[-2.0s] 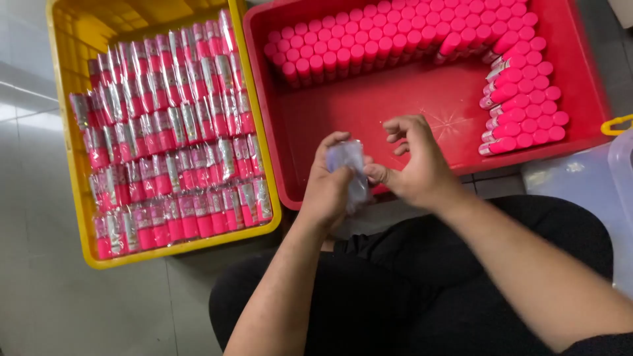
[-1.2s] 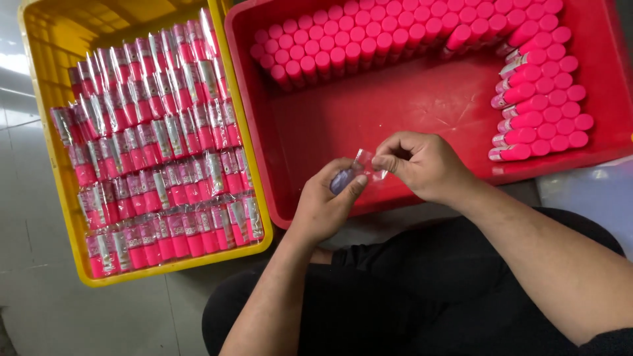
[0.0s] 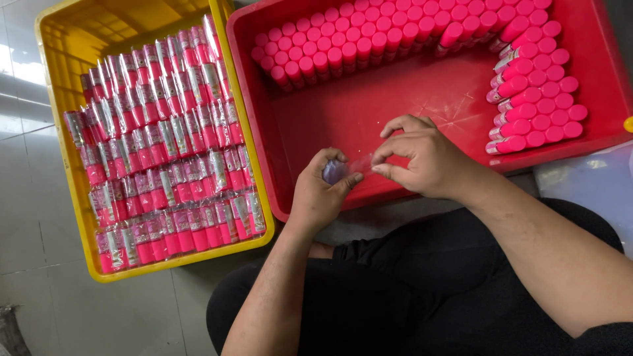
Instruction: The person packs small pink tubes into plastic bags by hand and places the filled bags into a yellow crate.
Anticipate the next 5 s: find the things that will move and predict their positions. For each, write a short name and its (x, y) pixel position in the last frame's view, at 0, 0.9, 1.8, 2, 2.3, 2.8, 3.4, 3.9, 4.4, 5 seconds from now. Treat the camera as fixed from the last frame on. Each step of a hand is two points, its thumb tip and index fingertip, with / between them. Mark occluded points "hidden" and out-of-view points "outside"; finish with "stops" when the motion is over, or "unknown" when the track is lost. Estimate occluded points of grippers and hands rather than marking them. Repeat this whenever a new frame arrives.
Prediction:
stack of clear plastic bags: (334, 173) (329, 163) (328, 168) (333, 172) (336, 173) (340, 180) (343, 179) (350, 179) (337, 174) (259, 135)
pink tube with label: (449, 38) (446, 34) (428, 128) (419, 127) (409, 136) (386, 159) (361, 166) (373, 165) (372, 155) (283, 123)
pink tube with label: (469, 31) hidden (437, 168) (428, 164) (421, 170) (403, 191) (384, 200) (403, 201) (390, 197) (391, 195)
clear plastic bag: (360, 165) (362, 150) (362, 150) (367, 157) (366, 157) (363, 164) (358, 171) (369, 169) (369, 156) (284, 123)
left hand: (364, 175)/(346, 160) (356, 171)/(340, 148) (358, 174)/(335, 151) (362, 172)/(342, 152) (366, 175)/(346, 154) (375, 180)/(361, 160) (375, 180)/(357, 158) (379, 186)/(360, 158) (356, 165)/(336, 148) (266, 122)/(267, 111)
right hand: (379, 168)/(380, 164) (441, 41)/(453, 14) (457, 131)/(457, 97) (449, 121)/(448, 100) (434, 137)/(440, 108) (403, 170)/(410, 140) (382, 181)/(369, 145) (382, 186)/(379, 127) (382, 154)/(374, 121) (380, 194)/(379, 156)

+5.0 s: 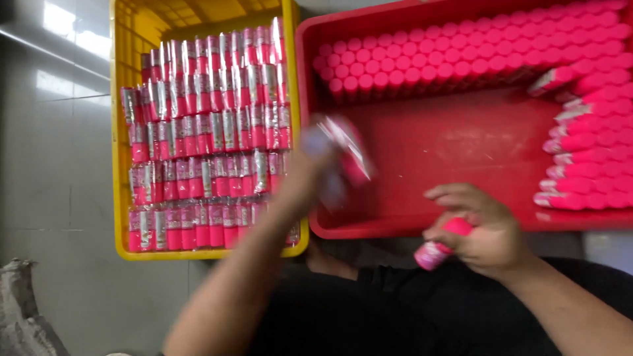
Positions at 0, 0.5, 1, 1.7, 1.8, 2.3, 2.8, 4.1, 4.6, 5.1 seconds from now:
stack of clear plastic bags: (322, 158) (131, 46) (151, 67) (398, 197) (422, 210) (425, 203) (412, 200) (411, 187) (417, 195) (415, 195)
pink tube with label: (348, 150) (230, 104) (155, 75) stops
pink tube with label: (443, 243) (509, 240) (514, 241) (494, 208) (492, 206) (482, 195) (497, 193) (484, 206) (494, 212) (492, 220)
clear plastic bag: (346, 148) (149, 70) (155, 74) stops
clear plastic bag: hidden hidden hidden hidden hidden (444, 197) (447, 185) (443, 189) (452, 197) (448, 203)
left hand: (334, 148)/(334, 135) (138, 51)/(124, 39) (144, 71)/(143, 76) (388, 192)/(395, 135) (415, 204)/(426, 160) (436, 202)/(439, 177) (433, 192)/(432, 187) (431, 199)/(422, 171) (447, 216)/(431, 179) (441, 216)/(431, 181)
right hand: (434, 240)/(441, 202) (501, 197)/(493, 188) (502, 195)/(502, 217) (476, 196)/(470, 176) (455, 211)/(465, 175) (452, 193)/(453, 184) (462, 182)/(461, 177) (466, 189)/(462, 190) (476, 208)/(477, 206) (465, 214)/(467, 213)

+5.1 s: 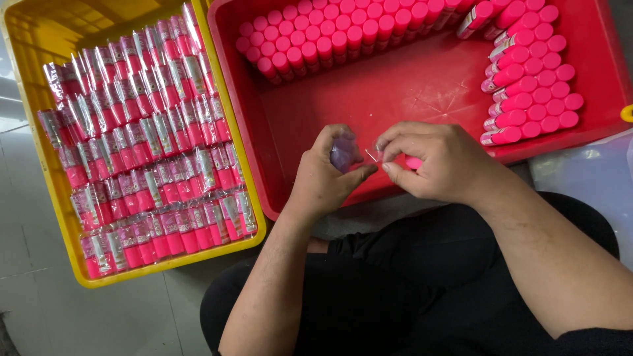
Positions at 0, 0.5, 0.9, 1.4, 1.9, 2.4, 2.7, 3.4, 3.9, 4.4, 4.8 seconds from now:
stack of clear plastic bags: (342, 154) (343, 154) (347, 156) (342, 156) (349, 159) (353, 160) (333, 154) (222, 139) (149, 145) (168, 138) (351, 157)
pink tube with label: (412, 162) (449, 134) (433, 116) (425, 123) (401, 133) (382, 140) (389, 120) (311, 137) (259, 95) (215, 59) (185, 35)
clear plastic bag: (372, 155) (384, 147) (383, 149) (378, 149) (379, 147) (377, 146) (383, 123) (309, 132) (258, 91) (214, 57) (184, 32)
left hand: (371, 170)/(354, 137) (372, 168)/(352, 139) (376, 172)/(356, 142) (374, 166)/(350, 139) (389, 159)/(363, 141) (387, 160)/(364, 143) (340, 129)/(335, 130) (240, 128)/(233, 124) (137, 122)/(151, 126) (158, 115)/(168, 120) (356, 165)/(370, 152)
right hand: (387, 163)/(388, 161) (462, 131)/(444, 102) (453, 110)/(464, 74) (434, 122)/(448, 91) (391, 135)/(407, 100) (381, 151)/(379, 103) (413, 114)/(409, 80) (297, 185)/(282, 144) unknown

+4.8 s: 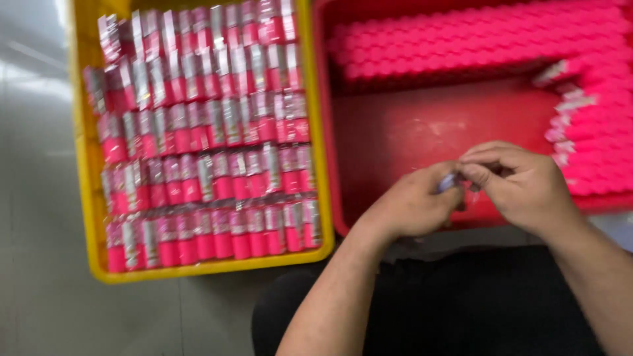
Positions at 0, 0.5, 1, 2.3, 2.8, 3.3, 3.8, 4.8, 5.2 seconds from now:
stack of clear plastic bags: (447, 183) (418, 179) (423, 182) (415, 177) stops
clear plastic bag: (465, 184) (452, 165) (456, 153) (441, 170) (457, 166) (451, 161) (446, 163) (452, 164) (444, 161)
left hand: (457, 193)/(465, 182) (447, 180)/(442, 179) (454, 181)/(445, 179) (445, 184)/(427, 165) (453, 190)/(430, 161) (450, 175)/(433, 161) (442, 168)/(432, 166) (443, 168)/(436, 163) (438, 166)/(427, 161)
right hand: (468, 165)/(467, 157) (485, 155)/(478, 166) (483, 153)/(488, 156) (470, 176)/(478, 171) (482, 178)/(493, 174) (493, 171)/(493, 162) (487, 179)/(483, 168) (596, 156)/(605, 130) (554, 187)/(572, 182)

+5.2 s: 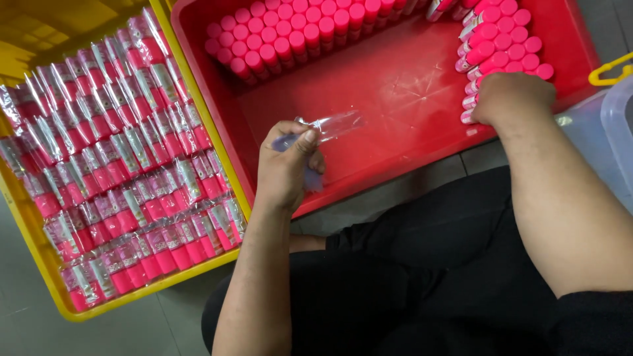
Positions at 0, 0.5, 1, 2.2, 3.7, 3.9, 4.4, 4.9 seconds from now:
stack of clear plastic bags: (297, 153) (290, 154) (288, 157) (297, 152) hidden (193, 111) (349, 181) (328, 164)
pink tube with label: (477, 116) (469, 119) (409, 110) (345, 135) (134, 52) stops
clear plastic bag: (335, 125) (337, 123) (335, 127) (340, 133) (133, 50) stops
left hand: (311, 134)/(303, 132) (301, 135)/(296, 132) (296, 139)/(292, 133) (307, 134)/(298, 110) (124, 46)/(75, 9) (194, 91)/(183, 78) (347, 173)/(343, 132) (340, 163)/(336, 142)
right hand: (478, 114)/(496, 104) (486, 101)/(493, 109) (445, 111)/(444, 87) (366, 163)/(374, 130) (363, 164)/(351, 141) (362, 153)/(354, 129) (348, 175)/(348, 127) (361, 137)/(356, 134)

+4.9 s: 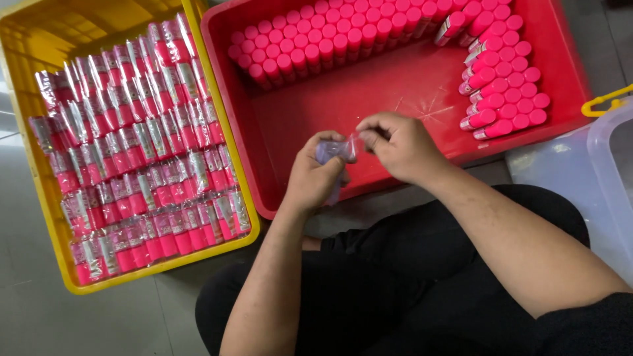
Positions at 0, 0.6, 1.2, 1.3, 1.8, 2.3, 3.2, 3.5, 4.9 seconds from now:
stack of clear plastic bags: (331, 158) (323, 149) (321, 148) (320, 148) (325, 149) (334, 154) (331, 154) (334, 156) (327, 171)
pink tube with label: (479, 120) (479, 120) (479, 120) (479, 120) (479, 120) (459, 118) (410, 113) (399, 122) (344, 143)
clear plastic bag: (351, 146) (353, 143) (351, 139) (351, 140) (363, 144) (370, 148) (364, 145) (366, 150) (338, 139)
left hand: (342, 159)/(340, 139) (351, 153)/(333, 133) (344, 151)/(330, 132) (343, 150)/(329, 132) (351, 155)/(329, 132) (356, 168)/(345, 143) (357, 166)/(340, 139) (364, 168)/(342, 139) (328, 137)/(312, 124)
right hand: (364, 136)/(359, 133) (368, 135)/(359, 135) (366, 132)/(367, 130) (366, 133)/(368, 129) (368, 155)/(375, 149) (436, 126)/(435, 98) (433, 113)/(426, 86) (419, 123)/(408, 91) (345, 174)/(351, 142)

